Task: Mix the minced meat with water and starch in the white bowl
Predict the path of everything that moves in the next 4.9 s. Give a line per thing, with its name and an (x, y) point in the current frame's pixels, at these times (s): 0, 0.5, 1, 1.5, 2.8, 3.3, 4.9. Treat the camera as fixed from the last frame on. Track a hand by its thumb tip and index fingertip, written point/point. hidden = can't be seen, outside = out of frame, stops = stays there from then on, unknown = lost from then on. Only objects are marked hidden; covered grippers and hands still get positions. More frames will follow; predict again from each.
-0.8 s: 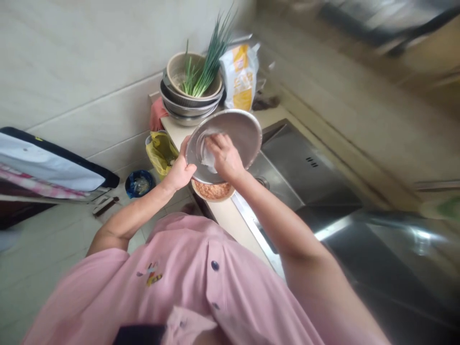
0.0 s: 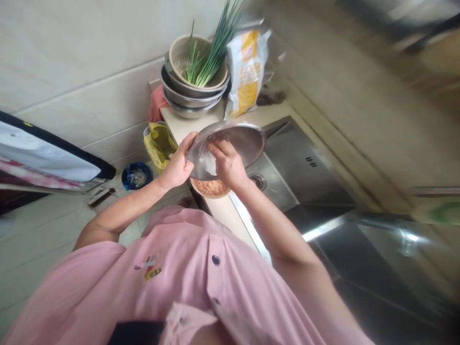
stainless steel bowl: (227, 149) (226, 148) (230, 154) (223, 142) (200, 117) (221, 125) (218, 127)
left hand: (190, 164)/(196, 132) (191, 164)/(199, 138) (198, 168)/(205, 144) (191, 159)/(191, 131) (184, 142)/(175, 118) (208, 143)/(203, 124) (204, 189)/(195, 163)
right hand: (211, 154)/(200, 151) (223, 157)/(213, 149) (216, 172)/(207, 171) (209, 163)/(199, 160) (223, 175)/(211, 174) (235, 187)/(226, 189) (199, 173)/(196, 173)

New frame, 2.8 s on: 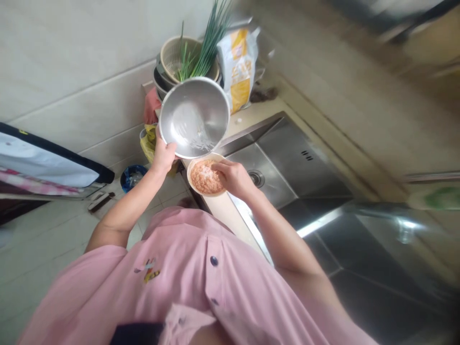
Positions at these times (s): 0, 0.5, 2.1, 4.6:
stainless steel bowl: (194, 118) (216, 124) stops
white bowl of minced meat: (208, 175) (208, 175) (207, 175) (292, 186)
left hand: (180, 143)/(170, 120) (204, 143)/(198, 125) (203, 189)/(192, 164) (276, 169)/(278, 179)
right hand: (220, 174)/(209, 173) (233, 185)/(224, 187) (197, 173)/(194, 173) (264, 193)/(255, 194)

